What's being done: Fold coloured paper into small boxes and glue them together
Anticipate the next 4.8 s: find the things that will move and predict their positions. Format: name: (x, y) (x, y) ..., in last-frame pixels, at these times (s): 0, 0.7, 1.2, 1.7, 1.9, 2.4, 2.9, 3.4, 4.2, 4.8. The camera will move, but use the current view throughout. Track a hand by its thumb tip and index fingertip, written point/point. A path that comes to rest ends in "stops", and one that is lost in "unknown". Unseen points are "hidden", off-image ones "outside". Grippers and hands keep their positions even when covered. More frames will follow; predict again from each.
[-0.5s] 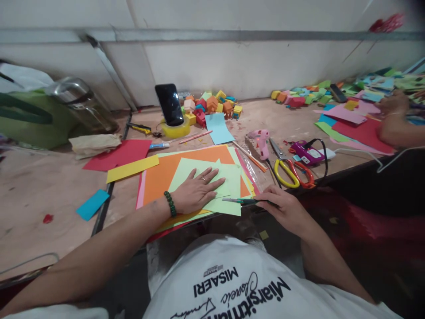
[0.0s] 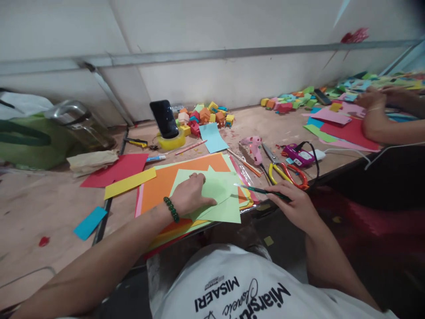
green craft knife: (259, 191) (241, 196) (234, 203) (229, 207) (227, 208) (220, 214) (249, 184) (246, 178) (239, 177) (225, 204)
light green folded paper triangle: (214, 188) (213, 191) (215, 190) (215, 190) (215, 190) (215, 190) (214, 189) (212, 189) (208, 196) (211, 187)
left hand: (215, 200)/(204, 186) (210, 191)/(210, 182) (213, 199)/(221, 186) (213, 198)/(221, 185) unknown
right hand: (268, 192)/(263, 190) (247, 196)/(240, 194) (243, 200)/(236, 199) (241, 203)/(234, 204) (240, 205)/(232, 205) (233, 209)/(227, 210) (257, 191)/(250, 188) (256, 181)/(250, 179) (246, 181)/(241, 178) (235, 203)/(227, 203)

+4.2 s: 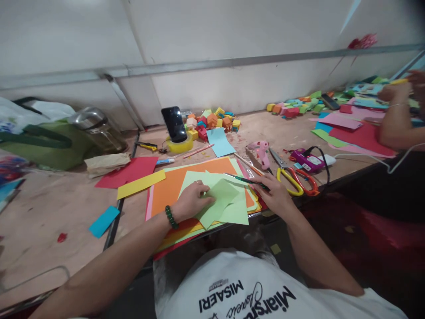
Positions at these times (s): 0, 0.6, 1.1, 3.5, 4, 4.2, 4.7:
green craft knife: (247, 181) (234, 207) (230, 215) (251, 180) (258, 180) stops
light green folded paper triangle: (216, 198) (219, 190) (219, 190) (217, 181) stops
left hand: (214, 197)/(206, 201) (220, 195)/(225, 180) (220, 196)/(225, 183) (218, 196)/(216, 196) (214, 190)/(200, 180) (214, 190)/(206, 184) (214, 187)/(209, 173)
right hand: (254, 184)/(249, 181) (243, 207)/(235, 206) (243, 212)/(232, 213) (234, 191)/(225, 188) (241, 229)/(230, 208) (238, 211)/(231, 214) (239, 212)/(231, 216)

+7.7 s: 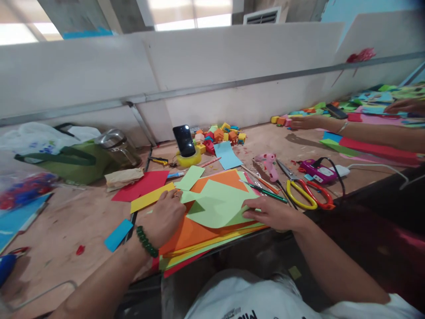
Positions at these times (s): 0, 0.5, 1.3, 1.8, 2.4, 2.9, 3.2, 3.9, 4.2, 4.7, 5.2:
light green paper sheet: (218, 204) (220, 212) (214, 211) (202, 171) (212, 204) (212, 204) (212, 203) (210, 202) (212, 197) (213, 195) (221, 179)
light green folded paper triangle: (187, 196) (164, 203) stops
left hand: (174, 209)/(181, 216) (211, 199)/(204, 188) (213, 197)/(217, 181) (202, 164)/(199, 169) (205, 188)/(201, 195) (208, 196)/(206, 194) (209, 196)/(209, 198) (210, 195)/(206, 202) (210, 198)/(209, 198) (206, 189)/(207, 192) (203, 187)/(206, 190)
right hand: (242, 215)/(251, 221) (237, 207)/(250, 209) (224, 200)/(227, 198) (237, 151)/(247, 130) (210, 191)/(208, 175) (211, 189)/(212, 176) (210, 187)/(215, 175) (209, 190)/(213, 177) (212, 183)/(217, 173) (213, 181)/(218, 171) (235, 158)/(222, 168)

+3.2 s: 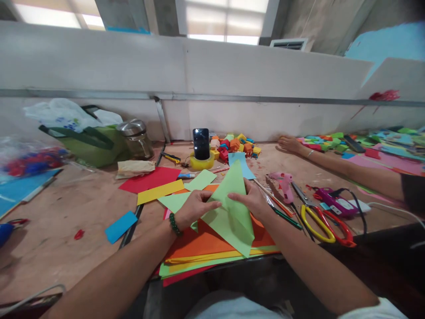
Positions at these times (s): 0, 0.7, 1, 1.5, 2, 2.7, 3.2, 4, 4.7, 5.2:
light green paper sheet: (232, 213) (230, 212) (231, 207) (233, 204) (241, 189) (217, 183) (207, 172) (213, 170) (214, 214) (216, 216)
left hand: (225, 205)/(221, 206) (226, 204)/(219, 210) (225, 207)/(221, 206) (224, 197)/(222, 200) (219, 193)/(219, 197) (212, 188)/(214, 183) (199, 176)/(199, 170) (208, 189)/(207, 193) (184, 165)/(204, 175) (211, 197)/(212, 192)
right hand: (226, 195)/(230, 184) (224, 198)/(229, 185) (229, 191)/(233, 182) (230, 189)/(234, 180) (256, 170)/(237, 178) (235, 187)/(235, 172) (249, 178)/(253, 161) (239, 186)/(243, 187) (243, 188)/(241, 163) (233, 190)/(238, 165)

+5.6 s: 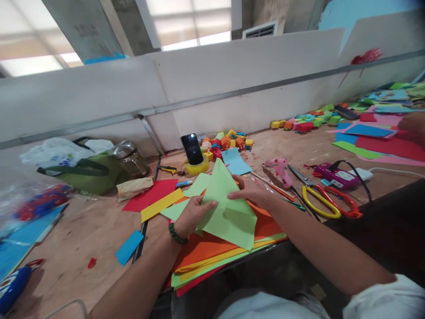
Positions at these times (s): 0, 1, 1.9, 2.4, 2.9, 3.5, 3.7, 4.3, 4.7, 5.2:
light green paper sheet: (226, 210) (232, 208) (232, 206) (231, 205) (230, 205) (233, 223) (231, 226) (223, 228) stops
right hand: (227, 195)/(222, 178) (225, 198)/(221, 181) (222, 196)/(223, 181) (222, 196)/(223, 180) (221, 196)/(223, 180) (236, 181)/(235, 166) (234, 182)/(235, 166) (233, 182)/(234, 167) stops

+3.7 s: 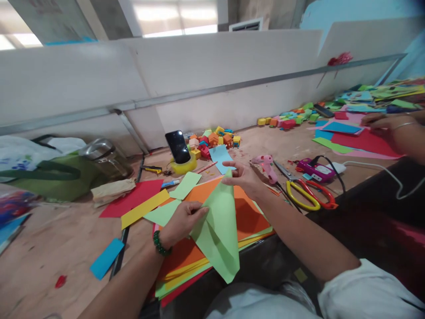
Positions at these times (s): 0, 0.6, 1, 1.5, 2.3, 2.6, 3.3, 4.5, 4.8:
light green paper sheet: (218, 227) (211, 229) (209, 233) (209, 232) (209, 230) (209, 231) (209, 232) (209, 227) (209, 227)
left hand: (212, 207)/(195, 218) (209, 212)/(193, 217) (207, 215)/(189, 217) (205, 216)/(188, 218) (204, 214)/(189, 217) stops

